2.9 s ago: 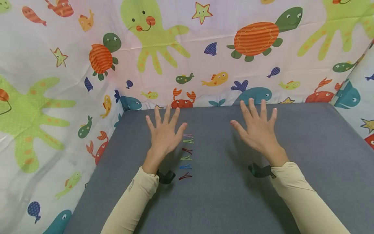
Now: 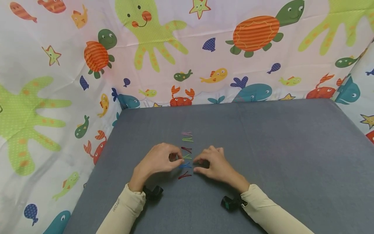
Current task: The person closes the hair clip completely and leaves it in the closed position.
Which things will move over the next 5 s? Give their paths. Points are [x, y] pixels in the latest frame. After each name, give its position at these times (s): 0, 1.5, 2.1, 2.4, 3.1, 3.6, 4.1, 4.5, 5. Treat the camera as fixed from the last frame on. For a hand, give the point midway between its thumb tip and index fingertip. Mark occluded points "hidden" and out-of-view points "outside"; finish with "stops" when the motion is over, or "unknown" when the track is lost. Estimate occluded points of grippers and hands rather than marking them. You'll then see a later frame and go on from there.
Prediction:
red hair clip: [185, 175] [185, 175] [186, 175] [187, 175] [191, 167] [197, 156] [202, 150] [205, 148] [205, 147]
left hand: [185, 161] [183, 178] [184, 180] [185, 178] [189, 169] [195, 159] [199, 152] [203, 150] [203, 148]
right hand: [195, 166] [192, 177] [192, 177] [192, 177] [196, 168] [202, 158] [207, 153] [211, 150] [208, 148]

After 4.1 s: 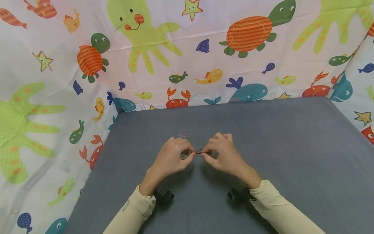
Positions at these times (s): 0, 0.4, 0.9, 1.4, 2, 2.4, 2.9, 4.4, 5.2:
left hand: [195, 153] [199, 152] [199, 150] [201, 151] [201, 153] [201, 154] [202, 155] [204, 152] [204, 152]
right hand: [203, 155] [207, 151] [203, 150] [205, 149] [205, 152] [205, 153] [205, 154] [208, 151] [209, 150]

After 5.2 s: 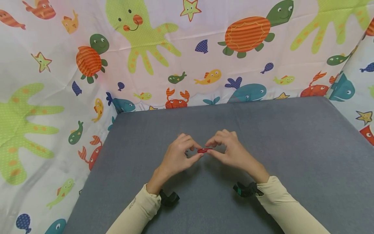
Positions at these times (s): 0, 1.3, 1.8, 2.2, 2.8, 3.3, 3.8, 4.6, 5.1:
red hair clip: [203, 150] [208, 162] [208, 163] [208, 164] stops
left hand: [203, 152] [207, 163] [208, 163] [208, 164] [208, 165] [208, 165] [204, 157] [192, 154] [190, 158]
right hand: [208, 150] [214, 162] [212, 163] [212, 164] [213, 164] [213, 165] [211, 163] [205, 161] [199, 162]

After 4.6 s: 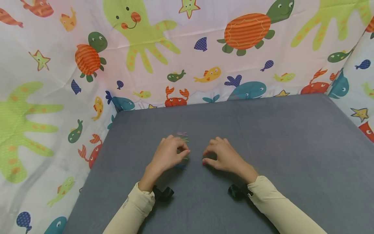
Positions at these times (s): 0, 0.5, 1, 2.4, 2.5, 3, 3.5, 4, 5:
blue hair clip: [181, 166] [181, 166] [181, 166] [181, 167] [181, 167] [185, 164] [191, 160] [196, 154] [203, 146]
left hand: [191, 152] [189, 156] [184, 161] [178, 168] [179, 168] [183, 165] [188, 162] [194, 155] [200, 147]
right hand: [204, 159] [198, 160] [192, 165] [187, 170] [187, 170] [192, 167] [197, 162] [203, 157] [208, 149]

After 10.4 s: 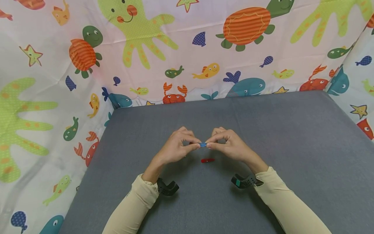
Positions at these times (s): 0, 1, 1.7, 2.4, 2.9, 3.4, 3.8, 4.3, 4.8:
right hand: [207, 146] [208, 142] [209, 140] [209, 138] [209, 138] [208, 141] [208, 143] [208, 146] [209, 150]

